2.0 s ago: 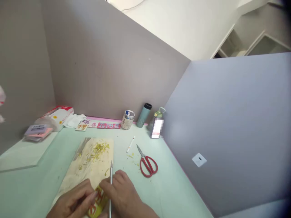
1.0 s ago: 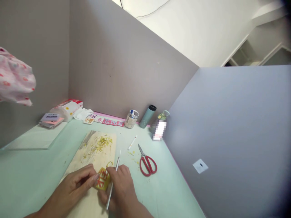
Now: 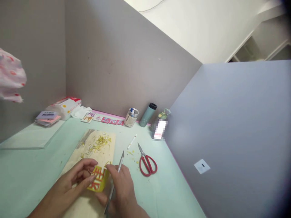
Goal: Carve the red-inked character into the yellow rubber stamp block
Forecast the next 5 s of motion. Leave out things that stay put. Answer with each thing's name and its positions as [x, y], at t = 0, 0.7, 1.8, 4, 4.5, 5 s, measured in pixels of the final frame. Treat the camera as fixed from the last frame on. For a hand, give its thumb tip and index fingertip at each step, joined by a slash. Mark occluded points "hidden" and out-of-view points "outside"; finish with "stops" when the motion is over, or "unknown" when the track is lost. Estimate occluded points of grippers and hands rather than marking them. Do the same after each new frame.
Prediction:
silver craft knife: [115, 182] [115, 178] [117, 176] [117, 174] [118, 172] [118, 174]
right hand: [95, 190]/[106, 167] [100, 187]/[108, 166] [97, 188]/[105, 168] [108, 178]/[106, 169] [109, 175]/[108, 167] [110, 176]/[111, 163]

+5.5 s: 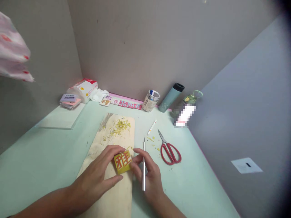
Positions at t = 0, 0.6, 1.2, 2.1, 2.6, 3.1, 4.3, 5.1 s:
yellow rubber stamp block: [123, 162] [121, 162] [122, 163] [118, 161] stops
silver craft knife: [144, 165] [142, 165] [156, 157] [147, 174] [141, 180] [140, 180] [139, 181] [135, 180]
left hand: [117, 169]/[124, 151] [116, 170]/[126, 152] [110, 168]/[128, 154] [109, 169]/[125, 150] [110, 167]/[123, 149] [111, 166]/[123, 149] [115, 162]/[124, 149] [115, 164]/[124, 149]
right hand: [133, 163]/[134, 151] [131, 163]/[131, 152] [152, 150]/[143, 148] [148, 171]/[138, 167] [139, 183]/[130, 170] [139, 179]/[132, 170] [137, 180]/[130, 171] [136, 181]/[128, 169]

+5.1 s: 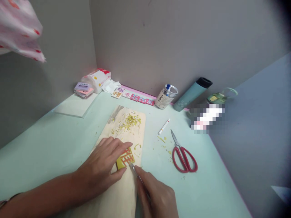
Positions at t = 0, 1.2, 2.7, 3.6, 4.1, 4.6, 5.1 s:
silver craft knife: [142, 183] [144, 182] [165, 195] [148, 199] stops
left hand: [122, 160]/[133, 146] [121, 160]/[129, 147] [122, 164]/[134, 151] [122, 167]/[134, 154] stops
right hand: [143, 184]/[136, 169] [139, 180]/[138, 175] [152, 184]/[145, 179] [140, 184]/[138, 188] [138, 182]/[134, 186] stops

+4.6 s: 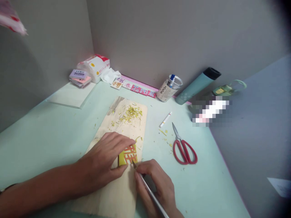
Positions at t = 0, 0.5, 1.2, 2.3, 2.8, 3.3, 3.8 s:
silver craft knife: [149, 190] [149, 191] [147, 192] [148, 192] [147, 192] [144, 194] [150, 188]
right hand: [139, 174]/[136, 176] [139, 174]/[135, 177] [140, 178]/[135, 188] [139, 176]/[134, 182] [139, 175]/[134, 179] [139, 179]/[134, 187] [143, 187]/[139, 183]

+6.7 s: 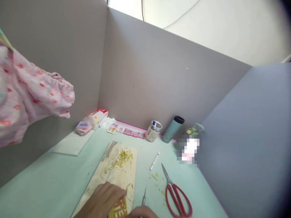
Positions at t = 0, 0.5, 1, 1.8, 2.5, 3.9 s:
silver craft knife: hidden hidden [143, 212] outside outside outside

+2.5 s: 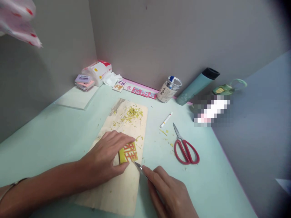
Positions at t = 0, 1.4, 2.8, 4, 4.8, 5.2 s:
silver craft knife: [151, 181] [150, 181] [148, 179] [142, 178] [144, 180] [144, 179]
right hand: [153, 183]/[140, 167] [152, 182]/[143, 169] [153, 183]/[143, 169] [146, 182]/[141, 166] [143, 182]/[138, 166] [142, 179]/[136, 166]

